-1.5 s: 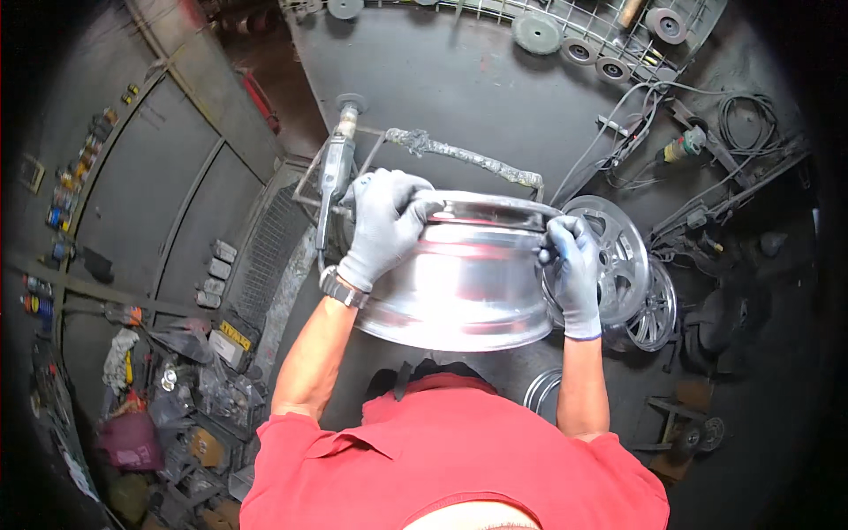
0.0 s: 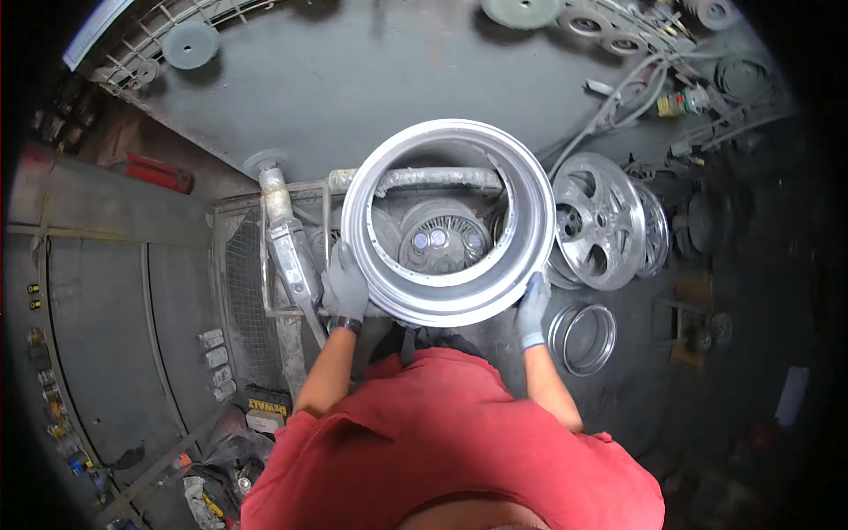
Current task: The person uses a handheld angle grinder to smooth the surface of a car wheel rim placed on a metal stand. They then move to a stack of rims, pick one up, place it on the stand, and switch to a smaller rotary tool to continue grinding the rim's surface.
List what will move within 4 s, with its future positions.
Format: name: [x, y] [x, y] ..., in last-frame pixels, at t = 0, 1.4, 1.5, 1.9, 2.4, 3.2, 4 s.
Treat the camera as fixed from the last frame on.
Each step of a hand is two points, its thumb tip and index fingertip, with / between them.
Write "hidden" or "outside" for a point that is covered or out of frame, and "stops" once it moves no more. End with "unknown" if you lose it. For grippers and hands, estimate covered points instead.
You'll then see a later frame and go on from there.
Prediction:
silver spokeless wheel rim: [448, 221] [422, 210] [425, 218] [428, 217] [430, 221] [448, 220] [448, 220]
green and yellow angle grinder: [681, 102] [681, 102] [681, 102] [681, 102] [680, 101] [722, 298] [648, 440]
left hand: [343, 247]/[344, 240] [483, 118]/[465, 114] [516, 146]/[499, 146] [555, 222]/[544, 217] [545, 224]/[542, 218] [578, 239]/[571, 234] [604, 454]/[608, 428]
right hand: [539, 275]/[528, 266] [550, 352]/[540, 347] [575, 310]/[567, 304] [646, 137]/[652, 137] [656, 93]/[664, 93] [731, 308]/[713, 267] [647, 431]/[647, 397]

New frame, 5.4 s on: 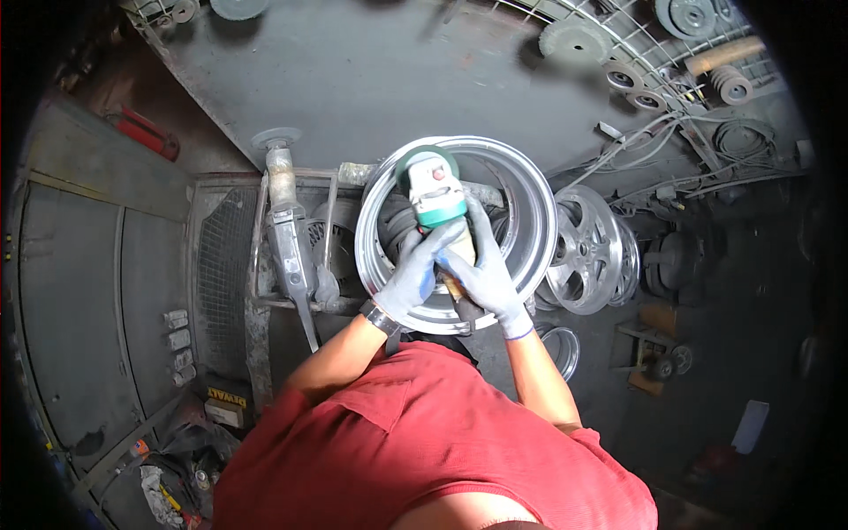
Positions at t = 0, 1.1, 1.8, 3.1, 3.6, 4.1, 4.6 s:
green and yellow angle grinder: [445, 225] [438, 207] [508, 208] [466, 203] [535, 253] [466, 197] [541, 246]
left hand: [449, 227]/[459, 213] [433, 219]/[445, 208] [516, 215]/[523, 210] [442, 209]/[448, 196] [543, 263]/[546, 257] [442, 196]/[454, 190] [542, 258]/[553, 254]
right hand: [439, 257]/[468, 196] [437, 248]/[455, 186] [489, 232]/[521, 207] [446, 236]/[475, 184] [513, 263]/[547, 259] [444, 229]/[475, 177] [526, 252]/[547, 245]

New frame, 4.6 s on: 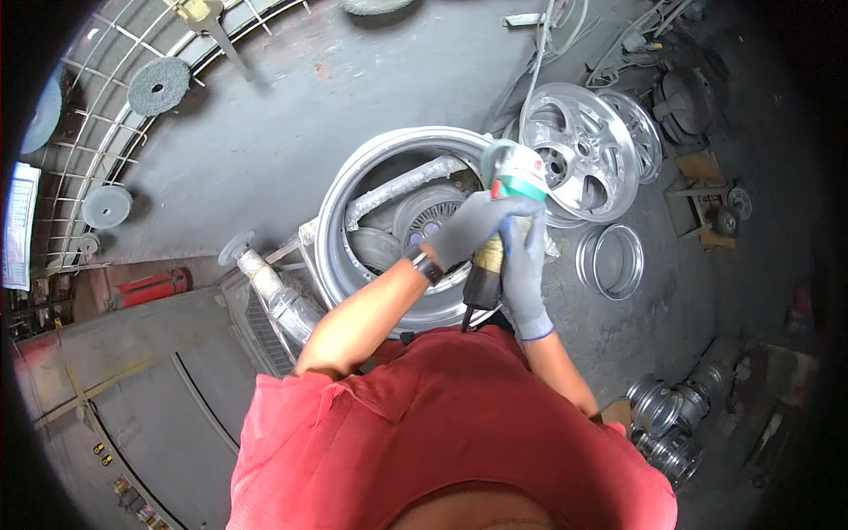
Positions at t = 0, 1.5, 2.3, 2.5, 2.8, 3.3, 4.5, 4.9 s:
green and yellow angle grinder: [501, 219] [560, 259] [372, 268] [434, 207] [497, 212] [371, 235] [429, 203] [473, 206]
left hand: [517, 219]/[531, 204] [338, 219]/[328, 224] [369, 269]/[380, 242] [438, 204]/[451, 188] [520, 198]/[524, 201] [347, 230]/[370, 201] [429, 202]/[443, 194] [490, 198]/[499, 194]
right hand: [497, 222]/[523, 194] [568, 273]/[543, 253] [382, 302]/[373, 229] [430, 238]/[444, 182] [492, 218]/[498, 193] [380, 264]/[381, 195] [434, 240]/[448, 174] [469, 225]/[491, 189]

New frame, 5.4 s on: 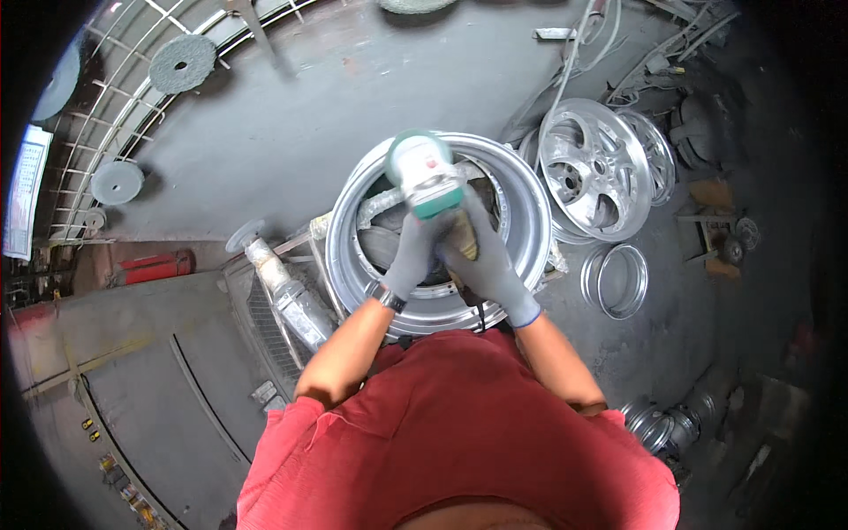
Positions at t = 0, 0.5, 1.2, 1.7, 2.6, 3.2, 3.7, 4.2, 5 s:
green and yellow angle grinder: [444, 212] [458, 209] [512, 227] [381, 251] [574, 276] [570, 268] [397, 265] [478, 207] [378, 255]
left hand: [451, 219]/[456, 202] [466, 219]/[473, 202] [523, 236]/[527, 218] [368, 253]/[388, 226] [461, 222]/[453, 214] [352, 238]/[344, 245] [389, 297]/[394, 268] [490, 203]/[500, 188] [356, 243]/[383, 218]
right hand: [443, 249]/[465, 189] [449, 243]/[477, 191] [491, 246]/[524, 219] [393, 287]/[398, 214] [576, 282]/[565, 270] [575, 285]/[564, 253] [403, 305]/[401, 223] [472, 234]/[491, 180] [390, 286]/[381, 206]

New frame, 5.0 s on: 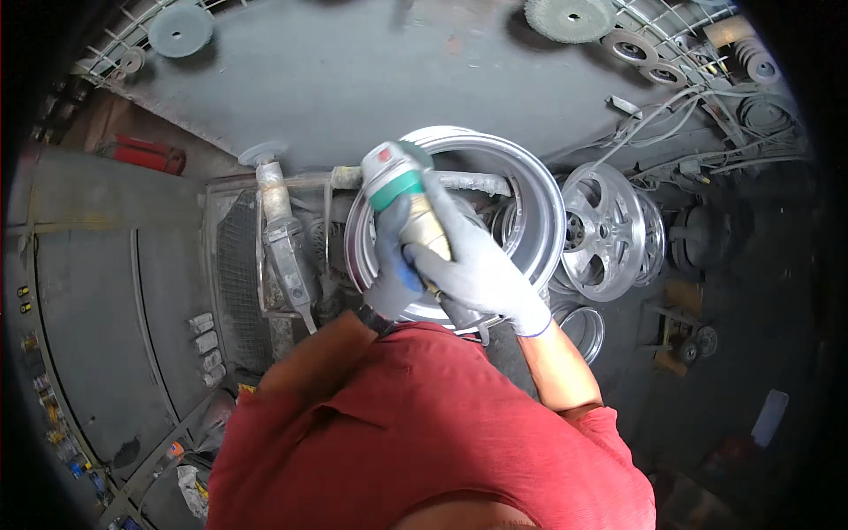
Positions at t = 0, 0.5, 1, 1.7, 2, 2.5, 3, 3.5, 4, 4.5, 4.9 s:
green and yellow angle grinder: [416, 221] [538, 240] [465, 210] [434, 217] [510, 221] [436, 216] [529, 268] [417, 202] [553, 241] [396, 245] [532, 217]
left hand: [399, 201]/[429, 190] [572, 221]/[567, 229] [470, 209]/[482, 197] [444, 228]/[444, 199] [514, 232]/[525, 213] [442, 222]/[445, 199] [551, 269]/[551, 270] [403, 164]/[423, 154] [582, 213]/[585, 222] [368, 229]/[405, 214] [544, 192]/[553, 198]
right hand: [421, 254]/[439, 177] [548, 234]/[560, 216] [460, 239]/[497, 182] [440, 252]/[465, 185] [486, 245]/[525, 215] [439, 250]/[474, 187] [527, 270]/[542, 258] [422, 234]/[440, 172] [571, 234]/[570, 212] [411, 278]/[415, 202] [531, 234]/[552, 198]

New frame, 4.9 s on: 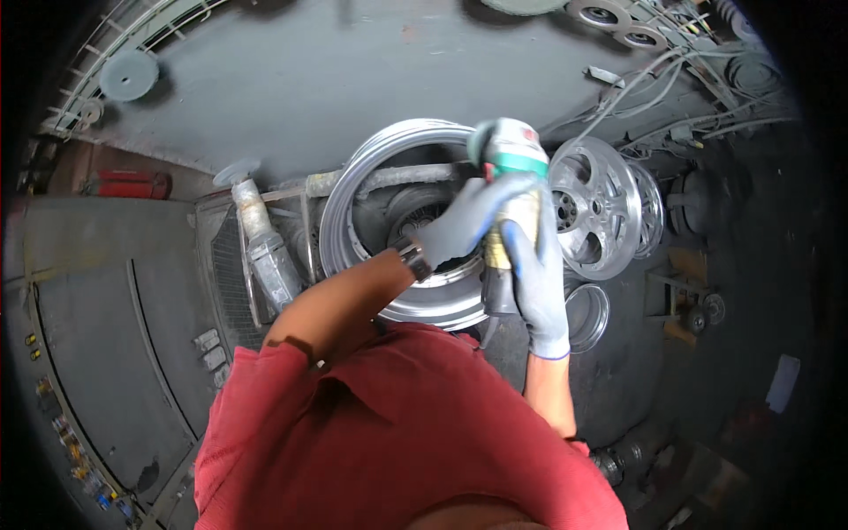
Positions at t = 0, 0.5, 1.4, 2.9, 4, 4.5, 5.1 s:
green and yellow angle grinder: [509, 208] [448, 205] [443, 204] [556, 293] [524, 236] [372, 235] [528, 220]
left hand: [520, 180]/[532, 184] [452, 208]/[463, 192] [451, 213]/[457, 189] [343, 211]/[330, 199] [552, 225]/[546, 230] [345, 205]/[380, 191] [569, 179]/[565, 192]
right hand: [507, 228]/[528, 185] [441, 246]/[477, 186] [436, 237]/[475, 183] [547, 311]/[563, 276] [524, 232]/[526, 218] [378, 262]/[391, 189] [547, 205]/[538, 186]

